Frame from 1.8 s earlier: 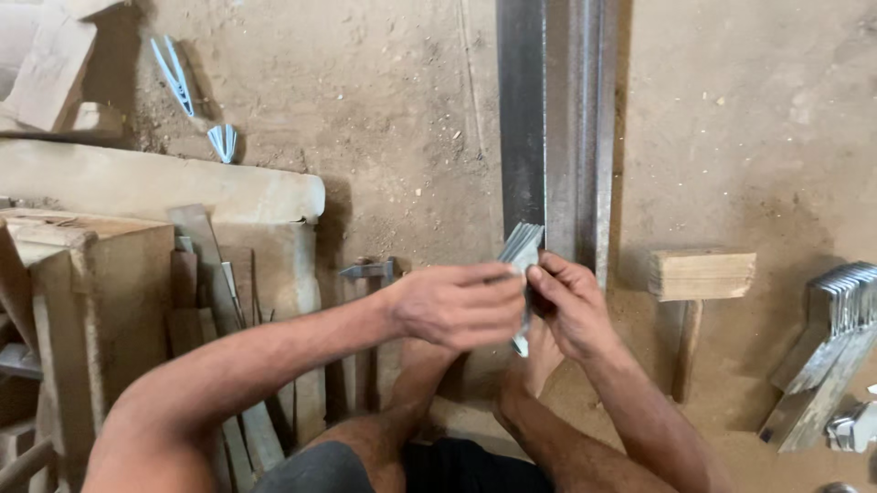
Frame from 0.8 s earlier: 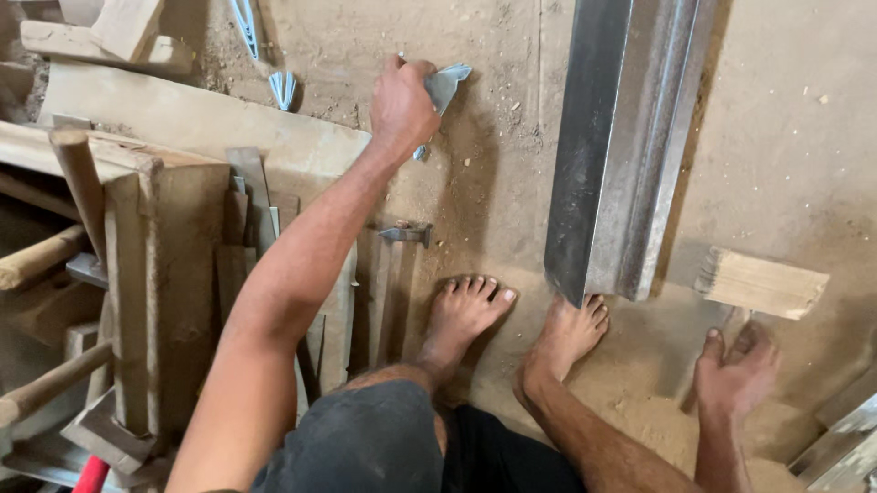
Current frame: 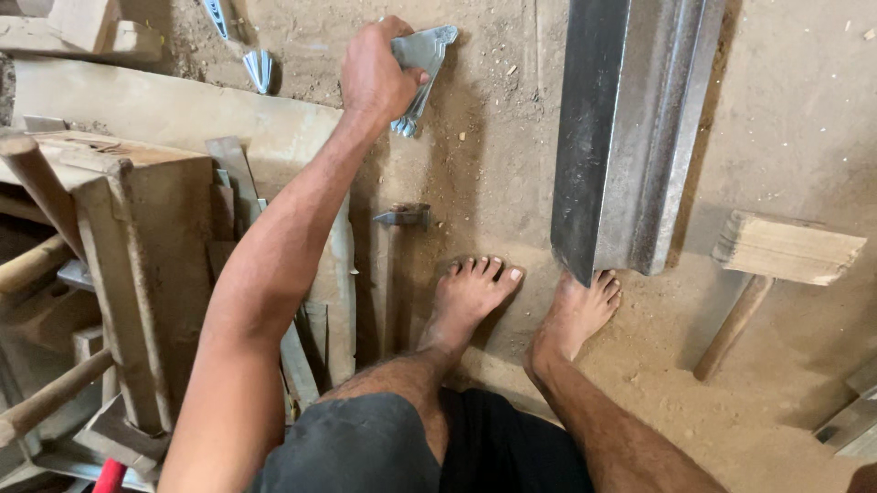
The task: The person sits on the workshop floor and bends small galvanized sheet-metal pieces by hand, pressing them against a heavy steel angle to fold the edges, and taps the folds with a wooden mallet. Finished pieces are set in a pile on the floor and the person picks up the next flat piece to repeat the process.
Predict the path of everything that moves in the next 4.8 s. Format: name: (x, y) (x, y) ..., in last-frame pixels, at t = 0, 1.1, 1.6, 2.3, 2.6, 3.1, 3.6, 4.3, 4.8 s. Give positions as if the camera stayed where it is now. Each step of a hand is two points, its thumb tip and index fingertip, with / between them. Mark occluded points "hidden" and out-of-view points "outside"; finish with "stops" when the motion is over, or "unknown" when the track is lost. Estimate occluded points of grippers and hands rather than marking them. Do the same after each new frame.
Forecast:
thin bunch of triangular metal pieces: (421, 58) (573, 252) (556, 206) (582, 155) (580, 154) (582, 151) (579, 150) (579, 131) (580, 118)
left hand: (429, 73)/(409, 29) (567, 296)/(594, 208) (570, 241)/(557, 169) (570, 182)/(577, 125) (557, 185)/(569, 127) (568, 179)/(573, 121) (568, 175)/(575, 143) (564, 161)/(577, 118) (565, 137)/(572, 79)
right hand: (569, 271)/(592, 269) (572, 263)/(599, 196) (598, 234)/(635, 172) (579, 222)/(597, 170) (577, 224)/(594, 171) (580, 218)/(598, 169) (577, 220)/(591, 179) (577, 211)/(594, 162) (736, 331)/(780, 336)

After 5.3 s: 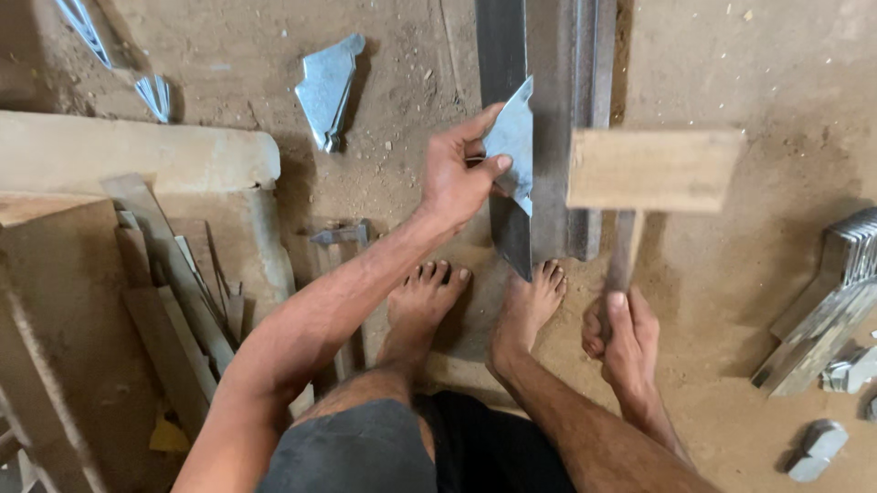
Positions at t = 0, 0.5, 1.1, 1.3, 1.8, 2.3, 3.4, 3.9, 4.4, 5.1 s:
wooden mallet: (647, 183) (670, 162) (763, 204) (664, 147) hidden hidden hidden (793, 193) (762, 132) (719, 134)
left hand: (505, 161)/(503, 105) (510, 162)/(504, 102) (514, 158)/(508, 101) (512, 159)/(506, 103) (514, 159)/(509, 105) (514, 159)/(511, 108) (511, 159)/(509, 118) (513, 151)/(510, 128) (524, 143)/(512, 127) (523, 144)/(512, 124)
right hand: (617, 296)/(598, 293) (633, 289)/(621, 286) (662, 280)/(644, 287) (637, 260)/(600, 269) outside/(826, 375) outside/(827, 387) (743, 292)/(701, 297) (678, 284)/(660, 294) (660, 249)/(650, 242) (616, 252)/(615, 249)

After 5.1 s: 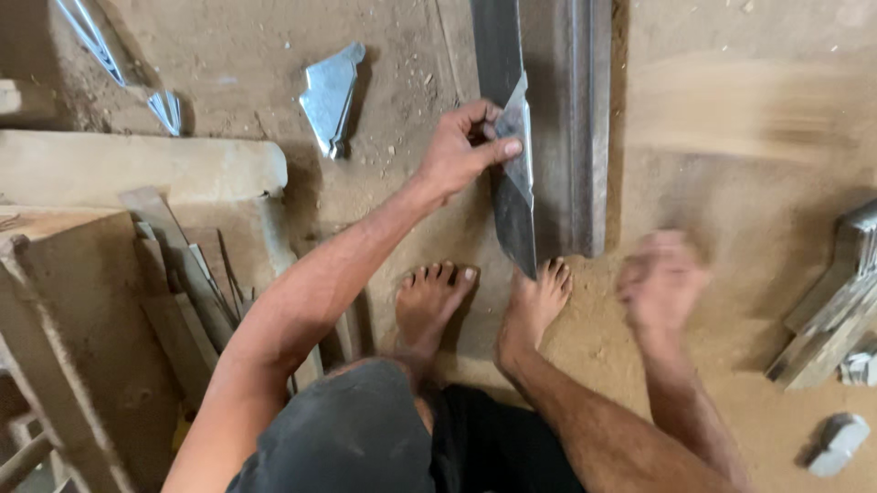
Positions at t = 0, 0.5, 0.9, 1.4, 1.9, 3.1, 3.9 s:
wooden mallet: (719, 126) (749, 143) (775, 157) (812, 178) (746, 256) (748, 119) (685, 125)
thin bunch of triangular metal pieces: (517, 137) (516, 138) (516, 136) (515, 140) (517, 140) (516, 142) (415, 174)
left hand: (524, 143)/(512, 124) (524, 150)/(496, 109) (532, 150)/(502, 106) (530, 155)/(502, 103) (533, 159)/(502, 108) (535, 152)/(505, 100) (376, 110)/(334, 62)
right hand: (621, 247)/(620, 244) (819, 299)/(769, 283) (766, 301)/(712, 277) (649, 240)/(633, 244) (731, 261)/(678, 259) (673, 222)/(656, 243) (666, 125)/(705, 75)

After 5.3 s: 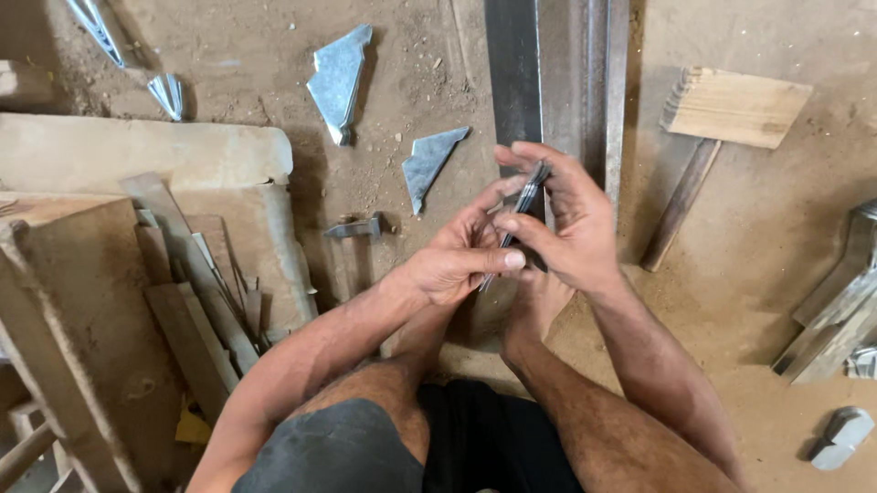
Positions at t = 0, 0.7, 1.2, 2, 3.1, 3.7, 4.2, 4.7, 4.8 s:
wooden mallet: (730, 120) (730, 120) (730, 120) (730, 120) (650, 144) (776, 172) (811, 248) (856, 346) (810, 104)
thin bunch of triangular metal pieces: (518, 216) (508, 118) (507, 126) (503, 124) (525, 126) stops
left hand: (516, 262)/(527, 179) (528, 152)/(487, 93) (510, 150)/(503, 84) (499, 155)/(490, 101) (520, 148)/(511, 87) stops
right hand: (504, 217)/(523, 146) (531, 199)/(549, 127) (519, 191)/(525, 138) (515, 189)/(519, 140) (615, 265)/(606, 263) (680, 258)/(651, 268) outside/(876, 374) (772, 279)/(720, 275) (741, 247)/(704, 257)

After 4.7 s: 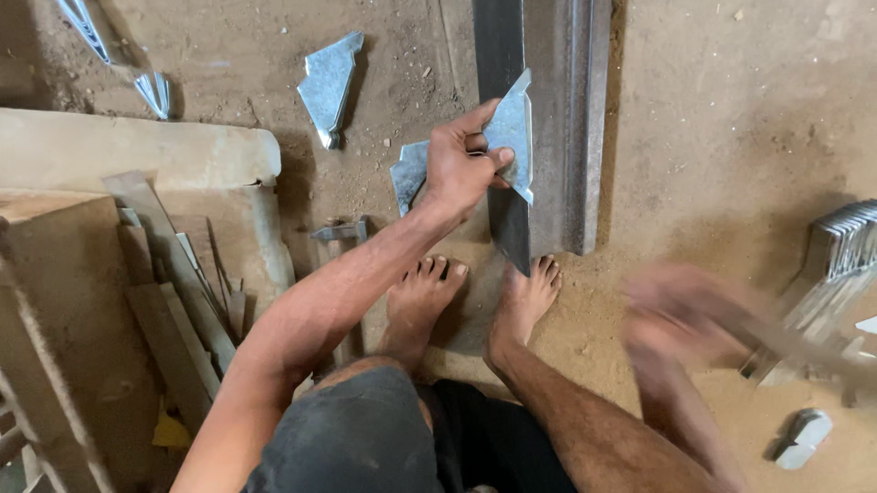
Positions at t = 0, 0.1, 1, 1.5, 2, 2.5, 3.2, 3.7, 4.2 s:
wooden mallet: (809, 349) (770, 124) hidden hidden hidden (833, 299) (613, 144) (768, 268) (827, 272)
left hand: (510, 152)/(501, 100) (509, 152)/(502, 100) (513, 149)/(507, 101) (519, 138)/(513, 113) (526, 132)/(516, 109) (526, 134)/(517, 114) (529, 133)/(516, 113) (528, 139)/(503, 101) (533, 144)/(504, 94)
right hand: (735, 286)/(689, 282) (709, 256)/(675, 265) (826, 295)/(767, 295) (757, 296)/(722, 300) (775, 275)/(721, 269) (776, 299)/(718, 283) (629, 243)/(625, 255) (771, 294)/(717, 271) (746, 264)/(692, 254)

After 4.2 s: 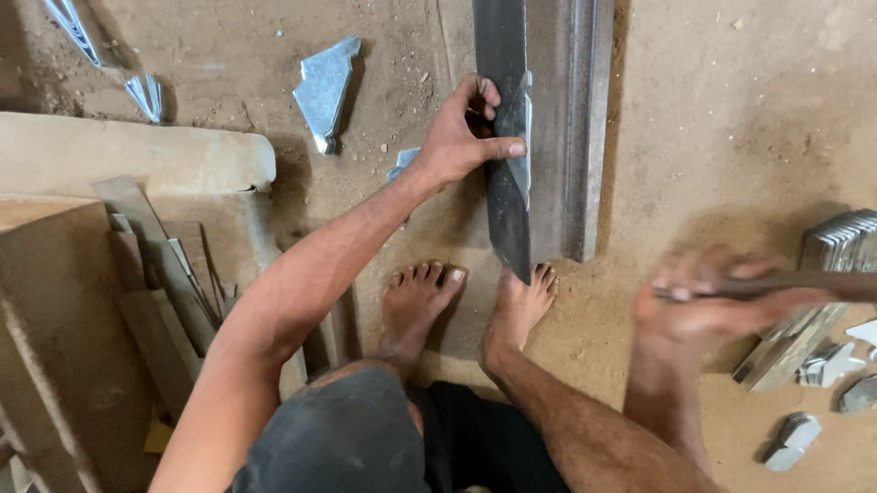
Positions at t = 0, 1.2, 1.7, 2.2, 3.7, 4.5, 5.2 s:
wooden mallet: (822, 285) (782, 172) (651, 169) (681, 155) stops
thin bunch of triangular metal pieces: (518, 137) (518, 138) (518, 137) (496, 149) (406, 174) stops
thin bunch of triangular metal pieces: hidden hidden hidden hidden (329, 69) (352, 91) (517, 234)
left hand: (531, 151)/(502, 100) (531, 153)/(500, 97) (530, 153)/(500, 97) (504, 166)/(483, 112) (333, 97)/(296, 51) (365, 115)/(344, 68) (513, 278)/(518, 200)
right hand: (742, 274)/(689, 263) (685, 262)/(647, 267) (630, 256)/(611, 274) (654, 233)/(684, 220) (632, 227)/(643, 221) (623, 225)/(639, 216) (506, 244)/(528, 173)

